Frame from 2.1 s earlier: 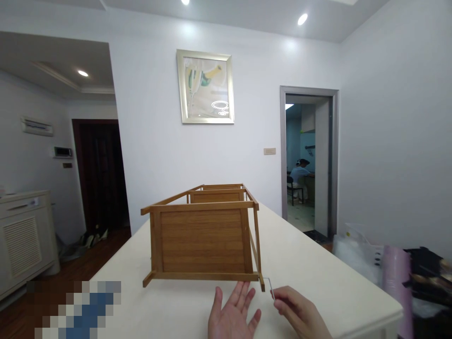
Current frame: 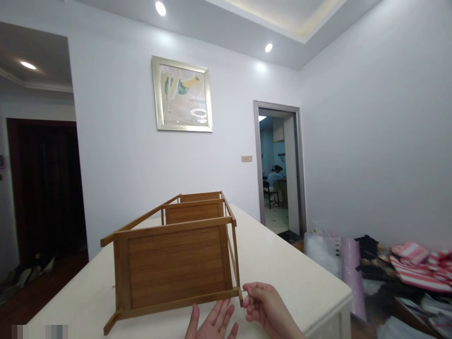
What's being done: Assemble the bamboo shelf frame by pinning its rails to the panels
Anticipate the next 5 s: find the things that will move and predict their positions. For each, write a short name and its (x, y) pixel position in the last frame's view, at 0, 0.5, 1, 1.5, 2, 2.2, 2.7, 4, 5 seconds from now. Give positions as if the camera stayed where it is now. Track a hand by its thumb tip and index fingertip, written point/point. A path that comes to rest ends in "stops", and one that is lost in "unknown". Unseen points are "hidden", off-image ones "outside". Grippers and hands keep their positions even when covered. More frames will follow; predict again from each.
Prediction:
bamboo shelf frame: (176, 255) (174, 254) (177, 256) (183, 258) (200, 258) (202, 259) (209, 256) (229, 252) (232, 253)
silver hex key: (245, 293) (244, 290) (245, 278) (248, 274) (262, 272) (267, 271) (267, 267) (163, 316) (165, 313)
left hand: (202, 302)/(222, 293) (201, 302)/(219, 295) (204, 300)/(222, 298) (209, 292)/(227, 298) (227, 282)/(250, 298) (231, 282)/(254, 299) (239, 279)/(256, 294) (164, 303)/(164, 313) (172, 298)/(171, 303)
right hand: (249, 290)/(244, 288) (245, 294)/(241, 291) (241, 272)/(243, 278) (247, 273)/(248, 285) (265, 273)/(261, 282) (267, 269)/(263, 275) (266, 268)/(265, 274) (216, 299)/(212, 307) (210, 294)/(211, 285)

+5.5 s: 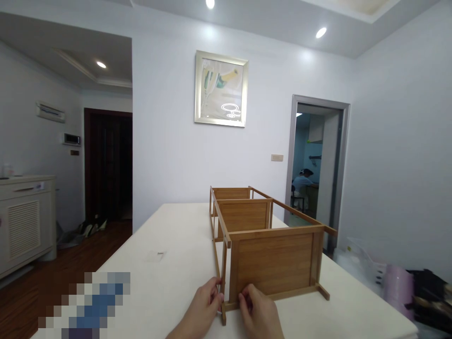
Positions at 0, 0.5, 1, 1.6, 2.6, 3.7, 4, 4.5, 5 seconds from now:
bamboo shelf frame: (268, 251) (270, 243) (266, 241) (264, 234) (262, 235) stops
silver hex key: (216, 288) (219, 269) (214, 272) (202, 292) (204, 281) (204, 282) (208, 285) (205, 283) (204, 283)
left hand: (224, 292)/(226, 285) (223, 273)/(224, 265) (219, 274)/(221, 266) (197, 280)/(197, 285) (199, 279)/(201, 285) (202, 283)/(206, 283) (206, 291)/(214, 289) (200, 286)/(205, 283) (199, 287)/(203, 282)

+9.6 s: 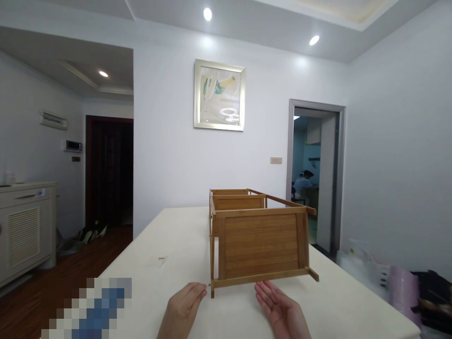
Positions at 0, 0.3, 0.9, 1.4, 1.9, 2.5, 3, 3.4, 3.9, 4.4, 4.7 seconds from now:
silver hex key: (207, 285) (206, 286) (207, 285) (207, 287) (208, 287) (207, 287) (204, 296) (203, 292) (204, 285) (205, 276) (204, 284)
left hand: (203, 293)/(208, 290) (200, 293)/(206, 289) (201, 293)/(207, 290) (200, 299)/(209, 292) (202, 299)/(211, 296) (203, 296)/(207, 294) (208, 290)/(204, 280) (209, 286)/(205, 284) (204, 276)/(205, 285) (206, 277)/(204, 269) (204, 283)/(205, 292)

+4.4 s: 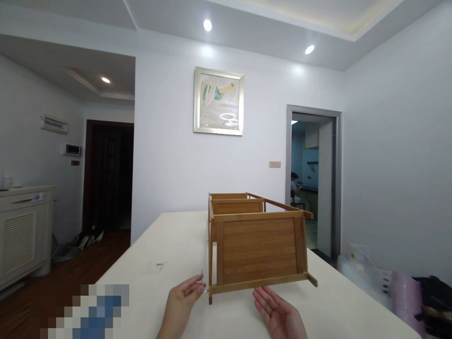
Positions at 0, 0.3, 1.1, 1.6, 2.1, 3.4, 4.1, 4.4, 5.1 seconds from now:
silver hex key: (203, 282) (202, 290) (204, 291) (203, 289) (204, 294) (202, 282) (202, 286) (203, 288) hidden
left hand: (204, 283)/(202, 275) (202, 289)/(203, 299) (204, 286)/(206, 288) (205, 289)/(203, 284) (205, 302)/(203, 303) (204, 286)/(198, 269) (204, 290)/(203, 287) (205, 292)/(204, 289) (206, 300)/(207, 306)
right hand: (271, 290)/(264, 286) (271, 290)/(264, 286) (270, 290)/(264, 287) (271, 290)/(264, 287) (270, 290)/(264, 288) (270, 289)/(264, 288) (269, 290)/(264, 291) (269, 292)/(265, 292) (268, 289)/(269, 296)

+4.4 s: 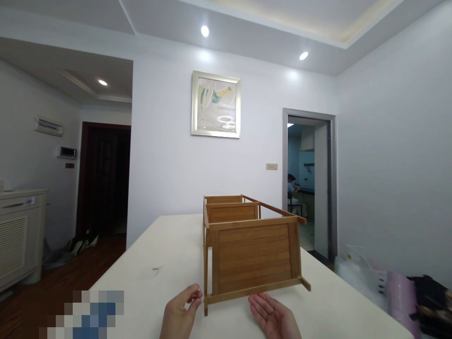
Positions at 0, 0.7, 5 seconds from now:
bamboo shelf frame: (251, 252) (253, 258) (224, 256)
left hand: (201, 297)/(201, 294) (203, 305)/(203, 312) unknown
right hand: (265, 295)/(262, 295) (265, 292)/(266, 299) (324, 261)/(323, 258)

